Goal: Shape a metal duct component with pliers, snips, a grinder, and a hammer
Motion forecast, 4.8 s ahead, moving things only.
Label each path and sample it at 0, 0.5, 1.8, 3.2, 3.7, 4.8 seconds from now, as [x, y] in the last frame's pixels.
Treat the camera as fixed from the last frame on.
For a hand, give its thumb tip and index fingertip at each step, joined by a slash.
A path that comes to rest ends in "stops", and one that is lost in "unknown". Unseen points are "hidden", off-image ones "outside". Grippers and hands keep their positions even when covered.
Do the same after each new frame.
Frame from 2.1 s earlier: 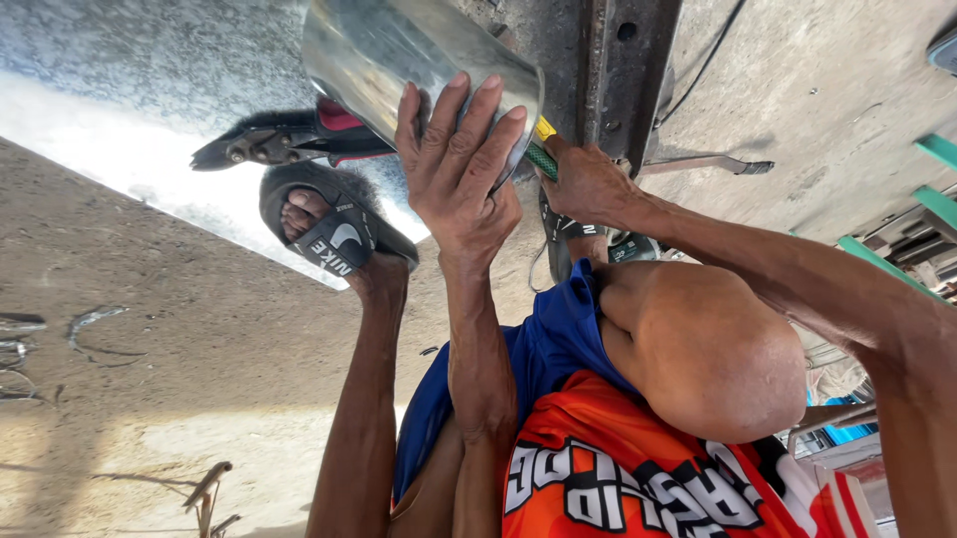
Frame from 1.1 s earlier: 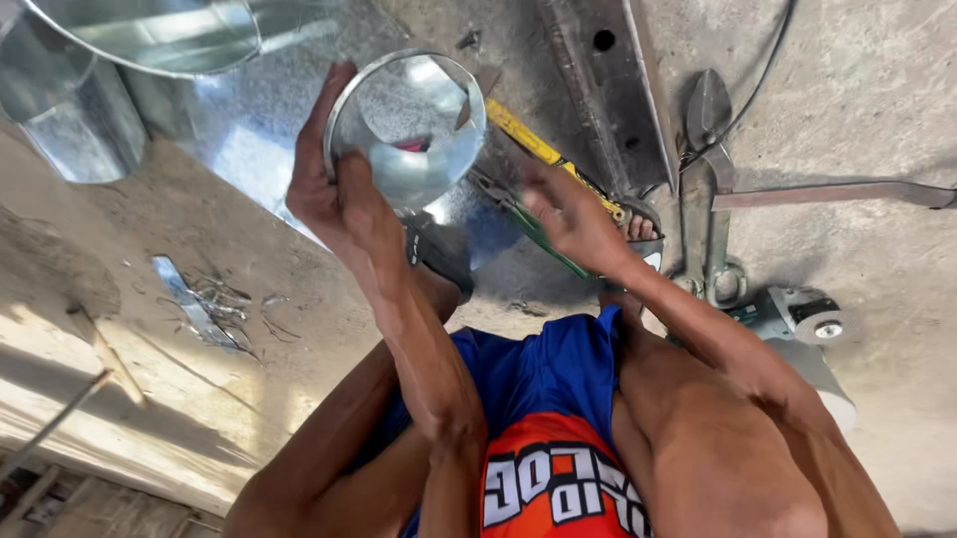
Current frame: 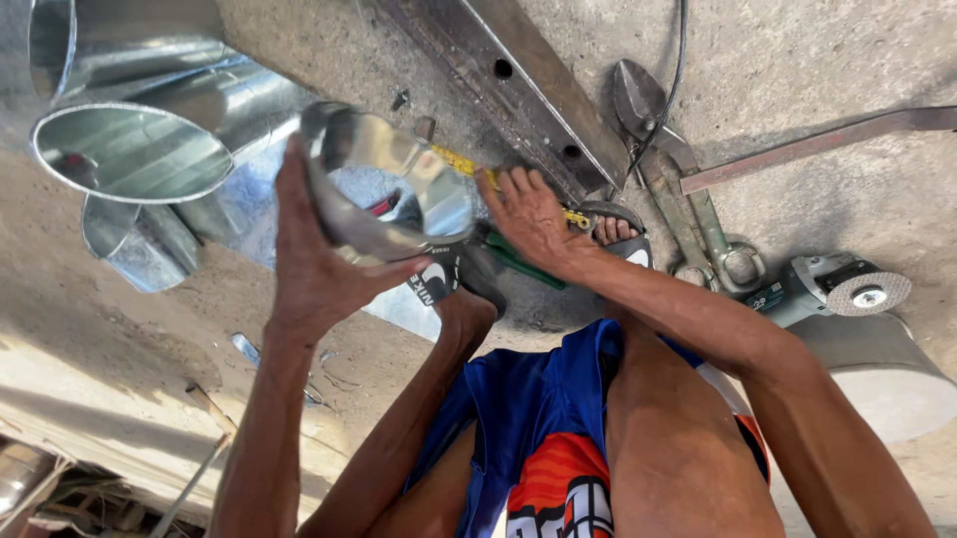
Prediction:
short angled galvanized duct segment: [389, 187] [483, 89] [479, 97] [486, 69] [483, 69] [490, 83]
yellow-handled hammer: [473, 169] [655, 241] [608, 99] [581, 83] [603, 83] [611, 130]
left hand: [424, 272]/[291, 150] [506, 187]/[397, 43] [505, 193]/[387, 52] [422, 27]/[497, 74] [518, 169]/[409, 26] [517, 177]/[421, 40]
right hand: [505, 205]/[487, 179] [661, 288]/[656, 257] [628, 118]/[607, 105] [617, 127]/[604, 84] [632, 122]/[612, 79] [636, 155]/[618, 125]

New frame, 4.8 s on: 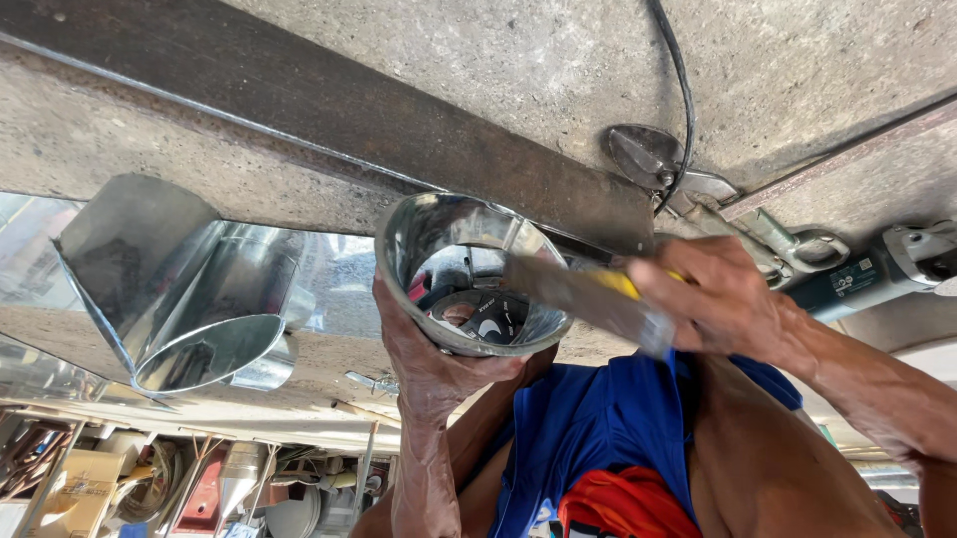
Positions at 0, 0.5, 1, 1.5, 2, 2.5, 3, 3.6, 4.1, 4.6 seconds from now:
short angled galvanized duct segment: [473, 275] [478, 273] [462, 273] [463, 272] [466, 274] [450, 271] [449, 268] [448, 272] [440, 273] [435, 270]
yellow-handled hammer: [616, 290] [585, 230] [603, 242] [621, 288] [588, 214] [590, 254] [596, 214] [571, 179] [571, 230] [595, 219]
left hand: [532, 358]/[389, 275] [537, 362]/[396, 270] [526, 358]/[409, 265] [525, 358]/[394, 261] [522, 360]/[386, 260] [510, 359]/[400, 274] [509, 355]/[384, 271] [504, 353]/[379, 265] [489, 354]/[374, 261] [483, 357]/[364, 252]
right hand: [653, 298]/[623, 287] [653, 259]/[610, 241] [648, 260]/[623, 226] [654, 287]/[631, 256] [643, 258]/[608, 219] [649, 275]/[621, 236] [642, 236]/[622, 205] [633, 221]/[603, 188] [627, 252]/[608, 219] [630, 241]/[616, 205]

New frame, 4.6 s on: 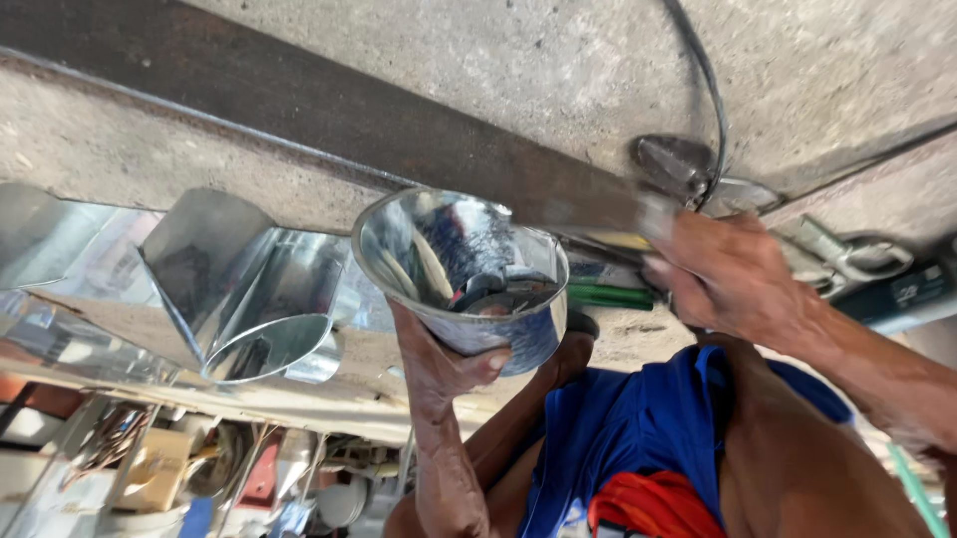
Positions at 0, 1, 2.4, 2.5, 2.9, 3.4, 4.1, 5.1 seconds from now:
short angled galvanized duct segment: [465, 281] [453, 285] [455, 287] [452, 283] [452, 289] [448, 282] [464, 289] [441, 311]
yellow-handled hammer: [621, 232] [622, 244] [560, 190] [609, 237] [541, 197] [596, 206] [544, 193] [585, 183]
left hand: [508, 365]/[400, 264] [481, 362]/[394, 255] [469, 364]/[394, 261] [464, 364]/[393, 262] [452, 364]/[397, 257] [442, 360]/[392, 271] [471, 361]/[389, 254] [438, 368]/[382, 236]
right hand: [658, 253]/[641, 219] [641, 257]/[620, 227] [622, 231]/[600, 194] [629, 252]/[612, 225] [618, 225]/[594, 195] [621, 240]/[610, 201] [603, 239]/[568, 205] [636, 223]/[622, 207]

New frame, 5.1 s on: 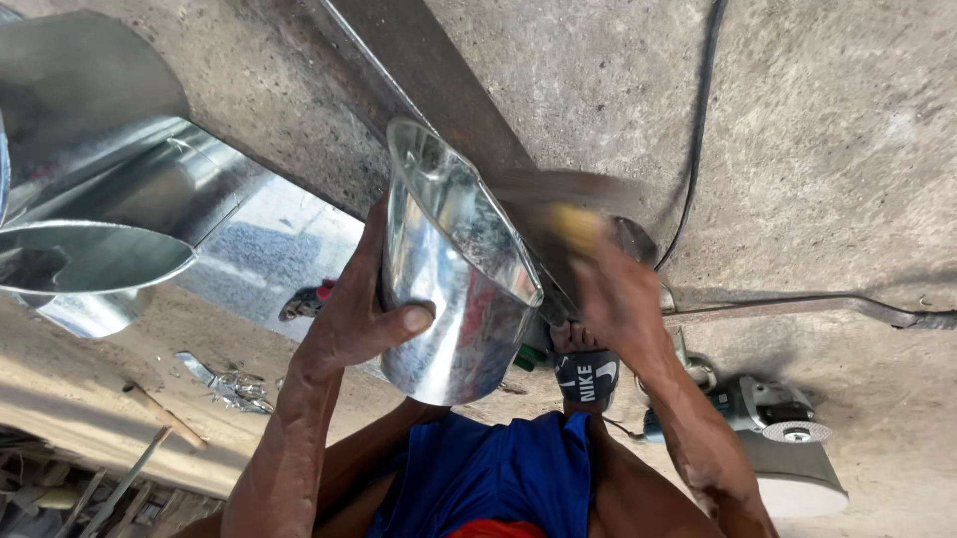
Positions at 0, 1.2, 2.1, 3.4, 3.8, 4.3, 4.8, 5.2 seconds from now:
yellow-handled hammer: [576, 227] [535, 196] [528, 176] [609, 213] [578, 249] [616, 257] [560, 258] [602, 231]
left hand: [440, 331]/[409, 178] [433, 313]/[405, 180] [403, 312]/[393, 198] [439, 336]/[404, 204] [459, 353]/[403, 214] [474, 364]/[408, 247] [456, 355]/[417, 221] [400, 317]/[422, 235]
right hand: [603, 277]/[597, 260] [581, 262]/[601, 212] [568, 257]/[569, 208] [616, 282]/[623, 229] [608, 314]/[609, 267] [617, 321]/[642, 277] [588, 327]/[598, 274] [608, 290]/[629, 246]

